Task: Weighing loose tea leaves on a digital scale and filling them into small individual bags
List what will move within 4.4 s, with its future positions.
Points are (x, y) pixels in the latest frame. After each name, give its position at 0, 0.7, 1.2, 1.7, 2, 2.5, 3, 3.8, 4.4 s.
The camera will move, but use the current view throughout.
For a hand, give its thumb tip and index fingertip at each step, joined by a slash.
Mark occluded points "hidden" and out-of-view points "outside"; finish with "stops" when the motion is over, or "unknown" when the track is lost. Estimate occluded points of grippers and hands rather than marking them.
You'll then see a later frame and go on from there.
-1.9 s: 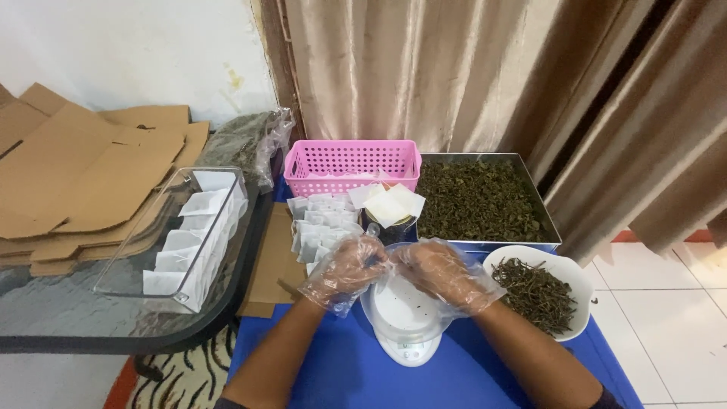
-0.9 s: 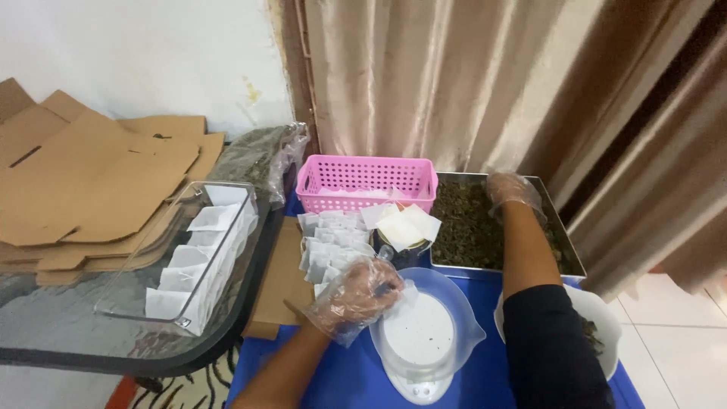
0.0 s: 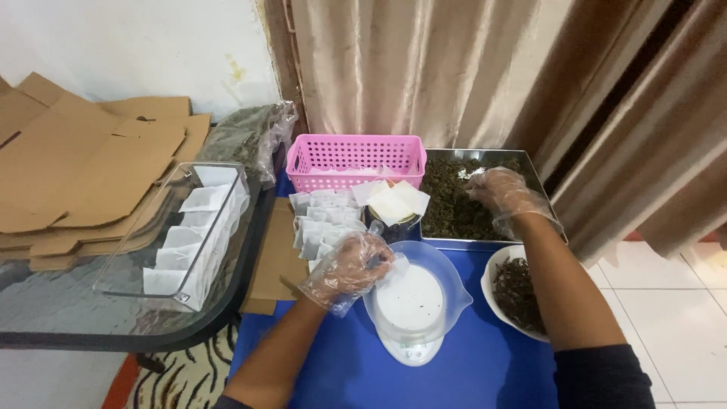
right hand: (469, 197)/(468, 195) (438, 231)/(427, 231) (409, 251)/(391, 250) (420, 258)/(411, 257) (418, 250)/(413, 248) (410, 268)/(393, 268) (412, 281)/(411, 297) (407, 226)/(393, 242) (408, 243)/(398, 247)

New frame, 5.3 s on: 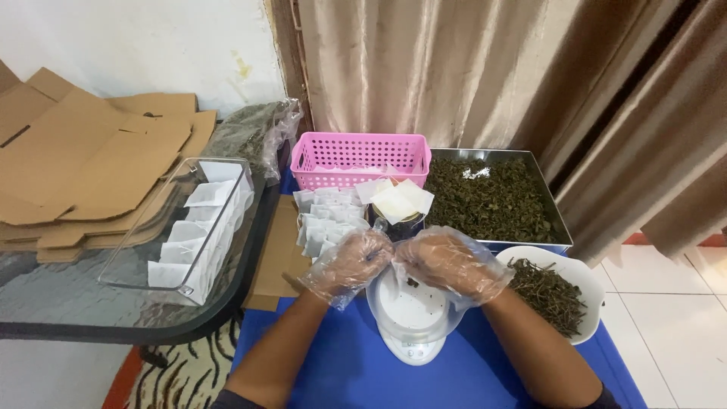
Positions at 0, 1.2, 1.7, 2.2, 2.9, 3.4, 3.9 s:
right hand: (406, 252)/(405, 258) (436, 257)/(433, 261) (436, 250)/(434, 250) (462, 225)/(459, 223) (478, 202)/(474, 193) (479, 197)/(479, 195) (490, 193)/(487, 192)

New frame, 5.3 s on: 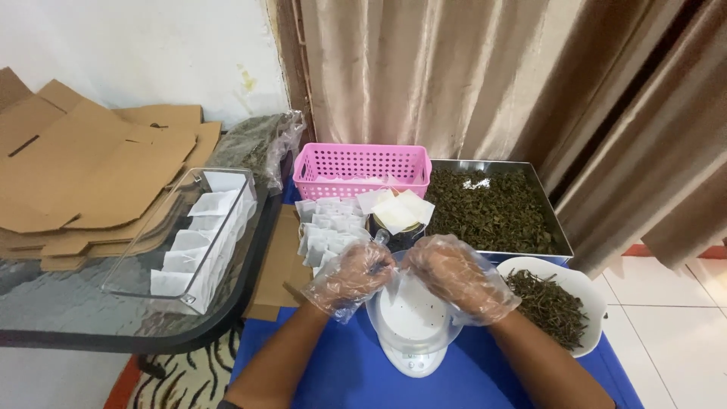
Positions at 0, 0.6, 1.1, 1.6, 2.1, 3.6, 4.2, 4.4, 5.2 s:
right hand: (408, 269)/(400, 266) (412, 272)/(405, 269) (408, 278)/(401, 276) (406, 272)/(406, 275) (401, 271)/(404, 270) (408, 283)/(402, 284) (480, 230)/(484, 226) (484, 230)/(483, 229) (437, 256)/(430, 254)

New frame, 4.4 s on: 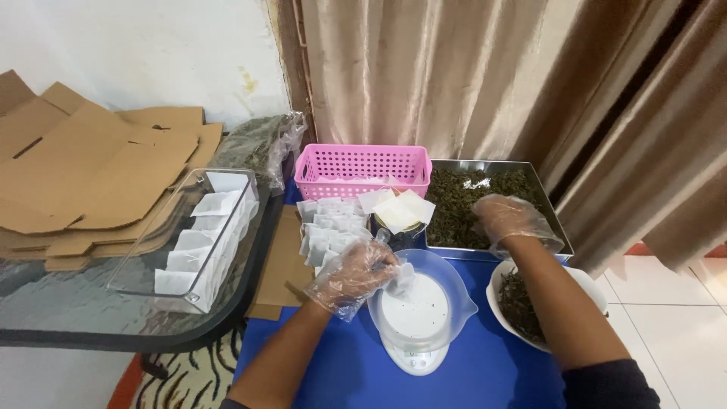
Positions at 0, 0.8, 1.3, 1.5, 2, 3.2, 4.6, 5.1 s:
right hand: (484, 228)/(483, 227) (438, 253)/(430, 251) (415, 259)/(408, 259) (424, 250)/(418, 251) (484, 206)/(491, 206) (410, 272)/(404, 273) (482, 213)/(518, 217) (498, 212)/(503, 214)

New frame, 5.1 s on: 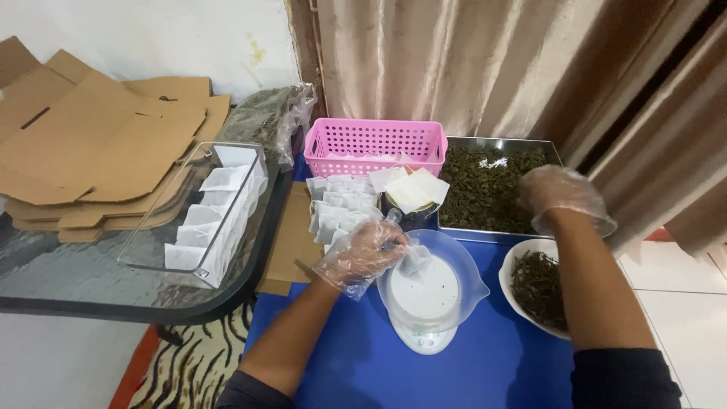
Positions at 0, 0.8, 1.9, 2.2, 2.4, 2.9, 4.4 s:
right hand: (518, 195)/(523, 197) (486, 188)/(483, 187) (413, 248)/(402, 241) (389, 249)/(379, 240) (412, 249)/(400, 238) (411, 251)/(396, 234) (545, 226)/(521, 203)

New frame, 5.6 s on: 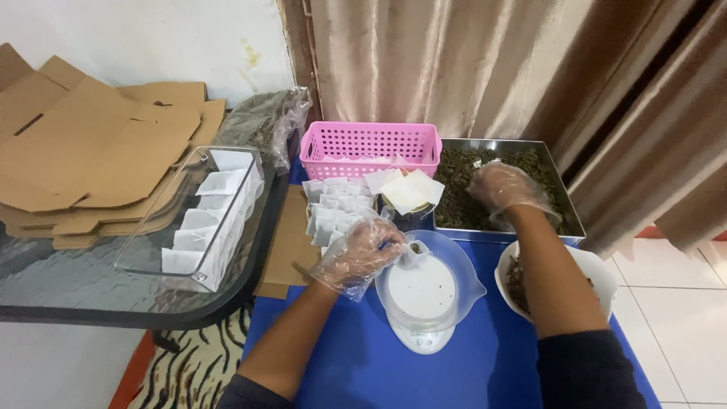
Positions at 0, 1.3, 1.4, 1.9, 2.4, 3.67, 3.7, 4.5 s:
small white tea bag: (413, 257) (407, 254) (408, 254) (407, 254) (407, 259) (423, 293) stops
right hand: (475, 192)/(478, 196) (412, 257)/(411, 267) (415, 255)/(413, 265) (432, 236)/(430, 248) (450, 224)/(432, 248) (437, 243)/(446, 235) (436, 244)/(445, 235) (431, 248)/(442, 243)

